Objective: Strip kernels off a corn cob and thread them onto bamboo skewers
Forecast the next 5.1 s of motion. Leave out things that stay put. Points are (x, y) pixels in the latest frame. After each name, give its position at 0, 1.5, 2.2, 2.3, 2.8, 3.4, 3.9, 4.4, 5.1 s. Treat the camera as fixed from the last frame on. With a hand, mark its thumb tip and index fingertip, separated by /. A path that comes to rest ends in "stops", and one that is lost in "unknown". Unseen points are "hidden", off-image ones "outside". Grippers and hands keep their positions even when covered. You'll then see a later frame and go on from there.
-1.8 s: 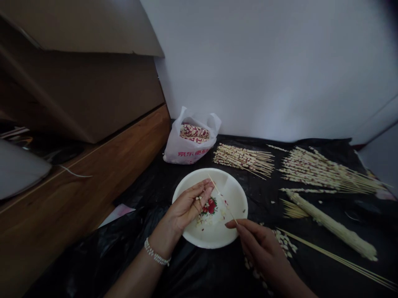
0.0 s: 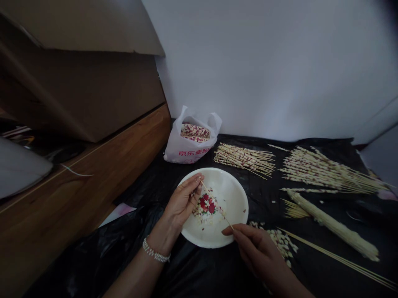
handful of corn kernels: (194, 195) (205, 201) (198, 193) (197, 194) stops
left hand: (200, 181)/(199, 175) (213, 190)/(216, 186) (200, 182)/(202, 179) (201, 182)/(202, 177) (196, 180)/(197, 175) (195, 179)/(195, 177) (196, 178)/(196, 176) (196, 179)/(196, 176) (200, 182)/(198, 177)

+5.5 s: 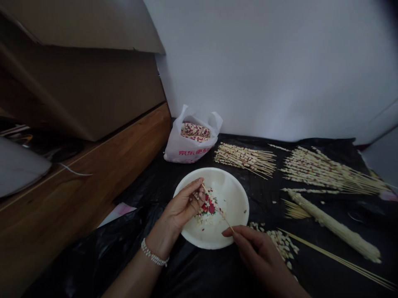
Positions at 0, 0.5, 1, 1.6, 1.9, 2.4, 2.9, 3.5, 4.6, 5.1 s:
bamboo skewer: (221, 213) (226, 213) (217, 217) (207, 220) (208, 219) (208, 215) (219, 222) (220, 221) (219, 190) (233, 196)
handful of corn kernels: (196, 196) (209, 202) (203, 195) (198, 187) hidden hidden hidden hidden (209, 208) (199, 195)
left hand: (202, 183)/(200, 178) (215, 190)/(213, 188) (200, 175)/(207, 189) (192, 167)/(201, 186) (195, 171)/(201, 191) (197, 171)/(201, 193) (208, 178)/(211, 200) (208, 185)/(215, 207) (215, 182)/(221, 189) (200, 197)/(205, 177)
right hand: (231, 233)/(220, 238) (235, 228)/(223, 231) (227, 237)/(218, 246) (219, 259)/(207, 278) (221, 257)/(210, 277) (220, 252)/(215, 276) (226, 244)/(223, 266) (226, 237)/(230, 260) (224, 206)/(222, 194) (245, 212)/(238, 202)

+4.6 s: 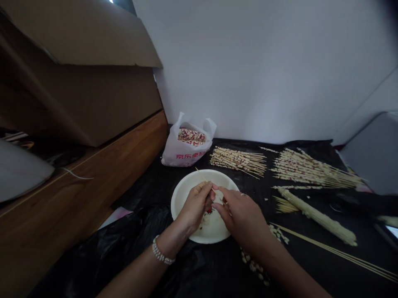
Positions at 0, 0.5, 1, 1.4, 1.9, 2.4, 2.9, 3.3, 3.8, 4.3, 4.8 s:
bamboo skewer: (215, 188) (227, 193) (225, 194) (220, 194) (214, 192) (216, 192) (215, 193) (216, 193) (217, 192) (219, 195) (219, 201)
handful of corn kernels: (206, 204) (197, 195) (194, 196) (193, 199) (193, 201) (195, 201) (195, 200) (196, 201) (197, 201) (200, 202) (206, 212)
left hand: (211, 181)/(216, 187) (197, 196)/(202, 178) (199, 188)/(203, 182) (200, 190)/(203, 182) (203, 190)/(203, 183) (204, 189)/(204, 184) (202, 189)/(202, 184) (203, 190)/(203, 184) (204, 190)/(203, 185) (207, 191)/(207, 189) (215, 201)/(214, 197)
right hand: (220, 202)/(218, 192) (239, 207)/(232, 198) (237, 205)/(231, 193) (234, 203)/(226, 192) (231, 204)/(219, 192) (233, 203)/(220, 190) (232, 205)/(220, 191) (233, 204)/(220, 191) (231, 205)/(221, 191) (231, 206)/(221, 193) (224, 206)/(218, 193)

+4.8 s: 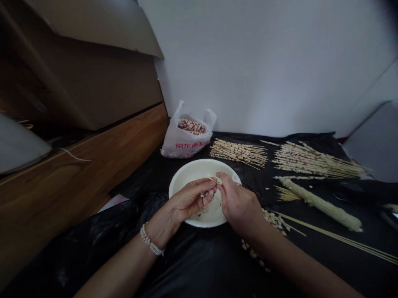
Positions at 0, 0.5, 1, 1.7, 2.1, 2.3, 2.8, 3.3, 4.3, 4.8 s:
handful of corn kernels: (204, 194) (198, 185) (194, 184) (195, 184) (195, 184) (195, 184) (195, 184) (196, 185) (198, 186) (204, 193)
left hand: (213, 183)/(213, 179) (202, 184)/(206, 169) (200, 173)/(202, 169) (202, 175)/(201, 168) (201, 175)/(200, 168) (202, 176)/(200, 168) (202, 176)/(201, 168) (203, 176)/(203, 169) (206, 176)/(206, 169) (212, 183)/(211, 178)
right hand: (223, 186)/(216, 175) (230, 184)/(220, 175) (231, 185)/(219, 176) (232, 188)/(219, 177) (231, 187)/(219, 176) (231, 187)/(219, 176) (230, 188)/(219, 177) (229, 187)/(219, 176) (227, 184)/(220, 173) (222, 186)/(217, 174)

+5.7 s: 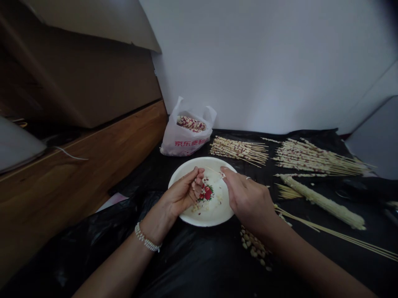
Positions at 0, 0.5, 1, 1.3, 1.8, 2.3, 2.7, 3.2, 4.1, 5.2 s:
bamboo skewer: (219, 174) (217, 175) (216, 174) (216, 174) (216, 175) (216, 176) (215, 177) (217, 178) (218, 183) (220, 174)
handful of corn kernels: (195, 185) (196, 182) (196, 183) (196, 183) (197, 184) (197, 185) (196, 186) (198, 184) (206, 193) (196, 182)
left hand: (199, 171)/(203, 169) (202, 172)/(203, 165) (201, 172)/(202, 166) (201, 171)/(202, 166) (204, 172)/(203, 168) (204, 173)/(204, 169) (204, 173)/(205, 170) (204, 171)/(206, 168) (212, 177)/(215, 179) (200, 172)/(203, 166)
right hand: (230, 181)/(221, 170) (229, 182)/(220, 170) (230, 185)/(219, 174) (231, 185)/(219, 175) (231, 186)/(219, 175) (230, 187)/(219, 176) (228, 186)/(217, 177) (227, 186)/(216, 180) (223, 184)/(216, 178) (227, 181)/(220, 171)

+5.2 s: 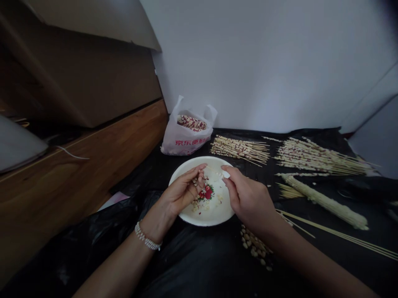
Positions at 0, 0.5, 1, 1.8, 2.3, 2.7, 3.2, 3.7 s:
bamboo skewer: (221, 173) (217, 174) (215, 176) (215, 176) (214, 178) (215, 177) (216, 179) (218, 182)
handful of corn kernels: (196, 181) (195, 183) (196, 183) (196, 184) (198, 185) (198, 184) (200, 186) (204, 189)
left hand: (200, 170)/(204, 164) (199, 167)/(201, 165) (200, 169)/(203, 168) (200, 169)/(203, 168) (202, 169)/(206, 170) (203, 169)/(204, 167) (206, 172)/(208, 169) (212, 176)/(214, 174)
right hand: (228, 180)/(221, 170) (226, 183)/(217, 177) (226, 186)/(216, 178) (229, 188)/(216, 177) (226, 188)/(215, 178) (226, 186)/(214, 180) (225, 187)/(214, 184) (223, 185)/(216, 172)

